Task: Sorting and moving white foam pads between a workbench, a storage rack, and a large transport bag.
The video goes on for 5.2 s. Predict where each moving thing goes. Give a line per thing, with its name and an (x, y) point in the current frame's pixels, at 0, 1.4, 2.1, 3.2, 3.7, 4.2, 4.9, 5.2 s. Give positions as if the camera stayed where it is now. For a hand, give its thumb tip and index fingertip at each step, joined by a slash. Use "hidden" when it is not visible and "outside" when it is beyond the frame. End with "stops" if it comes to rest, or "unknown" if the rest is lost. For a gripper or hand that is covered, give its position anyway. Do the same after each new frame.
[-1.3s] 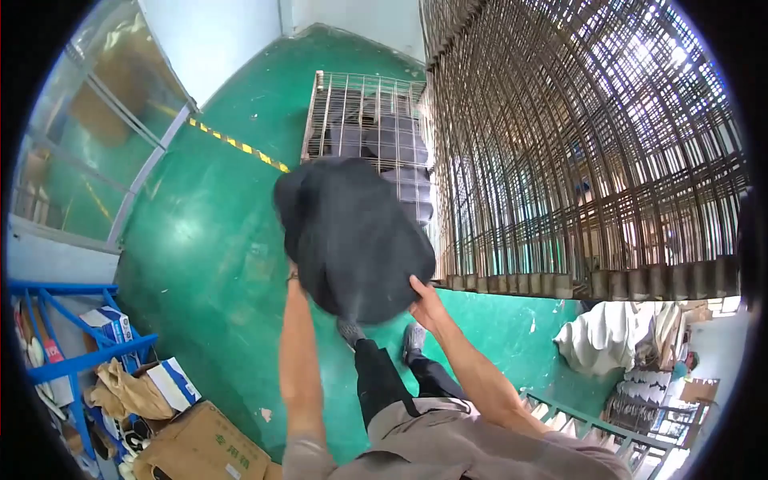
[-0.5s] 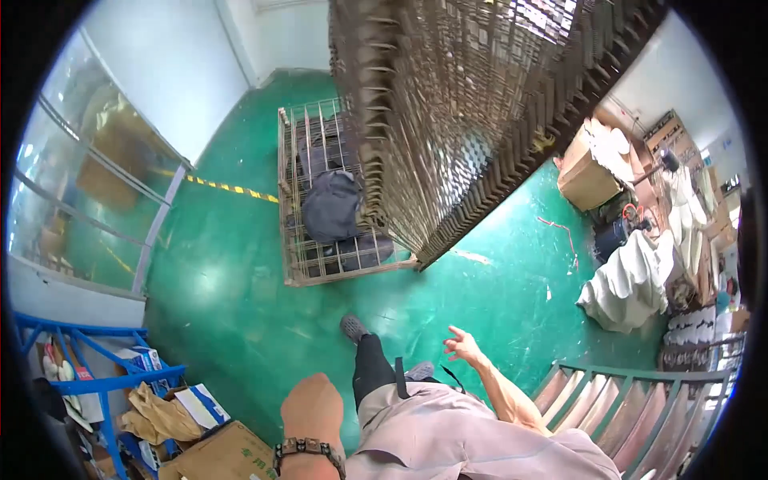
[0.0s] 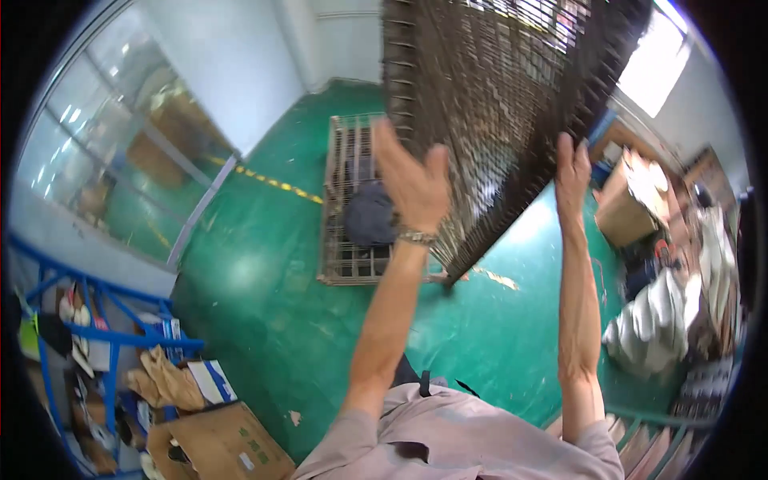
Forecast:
metal wire drying rack: (498, 120) (356, 46) (394, 73) stops
left hand: (448, 146)/(381, 122) (349, 56)/(311, 61) (584, 94)/(601, 91) unknown
right hand: (558, 138)/(566, 129) (443, 55)/(463, 39) (515, 436)/(510, 437) (567, 391)/(560, 393) (615, 385)/(609, 388) (647, 404)/(645, 403) (686, 403)/(684, 403) unknown

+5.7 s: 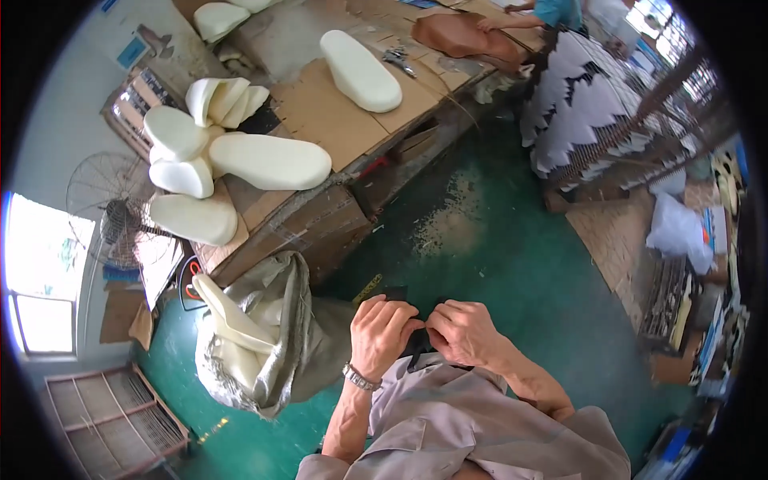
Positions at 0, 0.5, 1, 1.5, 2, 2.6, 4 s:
thin metal pin: (369, 318) (378, 219) (320, 158) hidden hidden hidden hidden
metal spray gun: (397, 60) (397, 60) (397, 60) (397, 60) (397, 60) (397, 60) (416, 57)
left hand: (419, 320)/(410, 313) (382, 219)/(367, 214) (323, 161)/(306, 160) (309, 138)/(299, 138) (327, 146)/(325, 146) (356, 124)/(350, 133) (374, 105)/(362, 118)
right hand: (433, 330)/(435, 326) (384, 221)/(385, 220) (324, 156)/(320, 148) (322, 127)/(322, 122) (366, 85)/(374, 76) (367, 83)/(378, 74) (416, 64)/(416, 56)

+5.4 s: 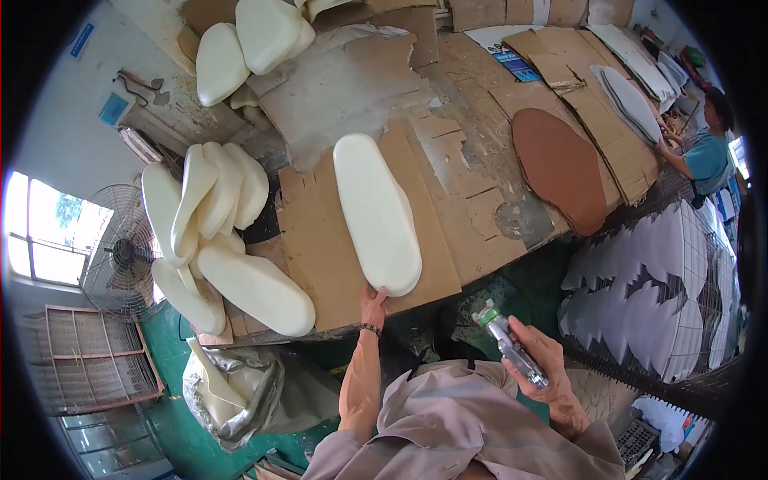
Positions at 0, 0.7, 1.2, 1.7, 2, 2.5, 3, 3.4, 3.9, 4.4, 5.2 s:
white foam pad: (377, 215) (382, 214) (379, 214) (379, 214) (378, 214) (377, 215) (378, 215) (380, 214) (368, 219) (285, 302) (244, 357)
metal spray gun: (510, 346) (525, 369) (519, 389) (523, 387) (532, 381) (538, 354) (540, 364) (555, 365) (524, 360) (419, 319) (298, 279)
left hand: (385, 286)/(374, 275) (375, 285)/(377, 276) (380, 287)/(379, 278) (380, 288)/(378, 277) (381, 293)/(376, 278) (383, 295)/(378, 279) (384, 293)/(378, 279) (385, 291)/(380, 278) (367, 275)/(364, 258) (297, 390)/(293, 358) (276, 438)/(269, 406)
right hand: (507, 358)/(514, 318) (520, 385)/(528, 350) (525, 393)/(528, 362) (529, 397)/(525, 368) (536, 397)/(533, 363) (538, 368)/(542, 334) (544, 377)/(547, 343) (556, 377)/(562, 343) (534, 367)/(531, 336) (445, 314)/(436, 285) (331, 277)/(327, 256)

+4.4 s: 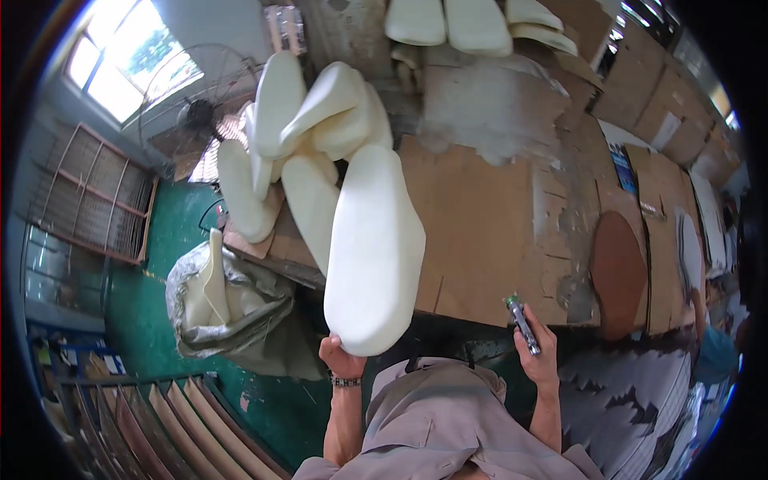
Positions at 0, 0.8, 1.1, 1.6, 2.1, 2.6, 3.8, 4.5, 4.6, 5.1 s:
white foam pad: (373, 252) (303, 286) (283, 302) (267, 339) (284, 315) (329, 318) (253, 395) (204, 399) (203, 405) (204, 415)
metal spray gun: (522, 324) (413, 241) (435, 169) (485, 194) (480, 203) stops
metal rack with wooden shelves: (162, 430) (162, 430) (162, 430) (162, 430) (162, 430) (162, 430) (162, 430) (162, 430) (162, 430) outside
left hand: (333, 340)/(345, 307) (274, 379)/(282, 342) (281, 401)/(278, 366) (288, 415)/(278, 386) (287, 411)/(279, 382) (262, 405)/(277, 379) (254, 468)/(252, 456) outside outside outside
right hand: (519, 333)/(525, 306) (419, 254)/(424, 233) (432, 182)/(439, 172) (474, 205)/(491, 195) (440, 223)/(445, 213) (397, 193)/(368, 210) (228, 324)/(237, 331) (196, 363)/(202, 357) (195, 373)/(202, 365) (200, 396)/(209, 385)

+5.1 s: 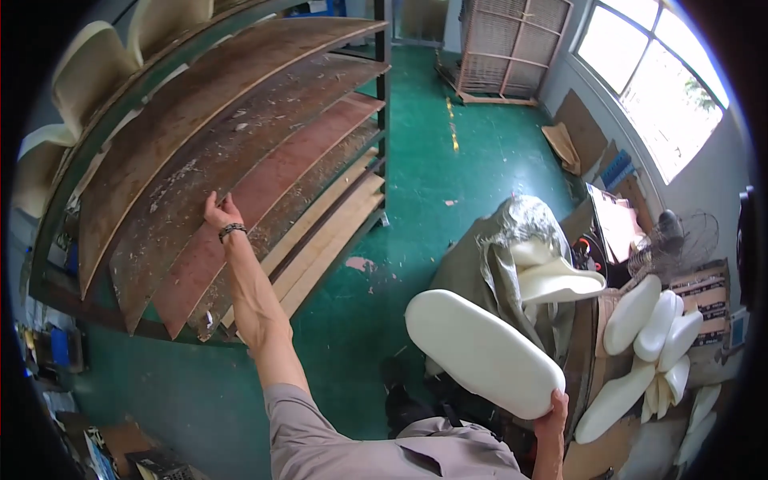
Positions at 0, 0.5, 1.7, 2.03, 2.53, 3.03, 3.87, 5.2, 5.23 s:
white foam pad: (485, 353) (462, 315) (380, 18) (355, 22) (341, 22) (349, 16) stops
metal rack with wooden shelves: (228, 180) (230, 177) (234, 170) (228, 168) (231, 158) (245, 139) (454, 164) stops
white foam pad: (559, 283) (559, 283) (559, 283) (559, 283) (559, 283) (559, 283) (559, 283) (544, 298) (544, 297)
left hand: (209, 192)/(212, 186) (206, 201)/(210, 193) (208, 210)/(213, 202) (208, 212)/(212, 201) (205, 213)/(211, 203) (208, 215)/(213, 204) (465, 316)/(460, 311) (550, 301)/(527, 287) (547, 299)/(525, 286)
right hand: (558, 391)/(546, 377) (557, 371)/(539, 352) outside outside (413, 9)/(390, 5) (422, 35)/(395, 43) (596, 376)/(589, 375) (575, 341)/(571, 342) (574, 340)/(569, 341)

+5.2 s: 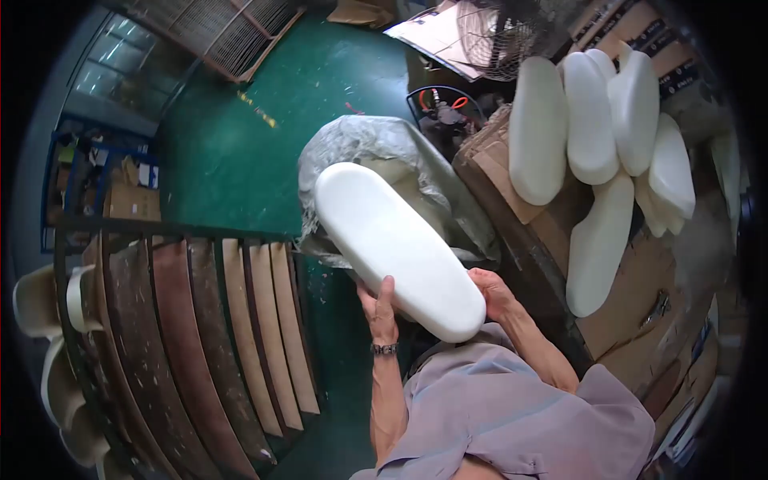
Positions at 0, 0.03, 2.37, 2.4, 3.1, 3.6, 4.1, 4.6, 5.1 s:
white foam pad: (400, 252) (402, 249) (479, 196) (479, 196) (479, 196) (479, 196) (479, 196) (479, 196) hidden
white foam pad: (672, 166) (672, 166) (676, 156) (677, 160) (703, 175) (582, 247) (514, 225) (468, 240) (426, 226)
right hand: (469, 271)/(465, 276) (469, 270)/(463, 274) (668, 181)/(665, 180) (669, 183)/(666, 182) (702, 240)/(702, 224) (658, 242)/(642, 232) (589, 193)/(579, 201) (601, 193)/(602, 192) (629, 201)/(631, 187)

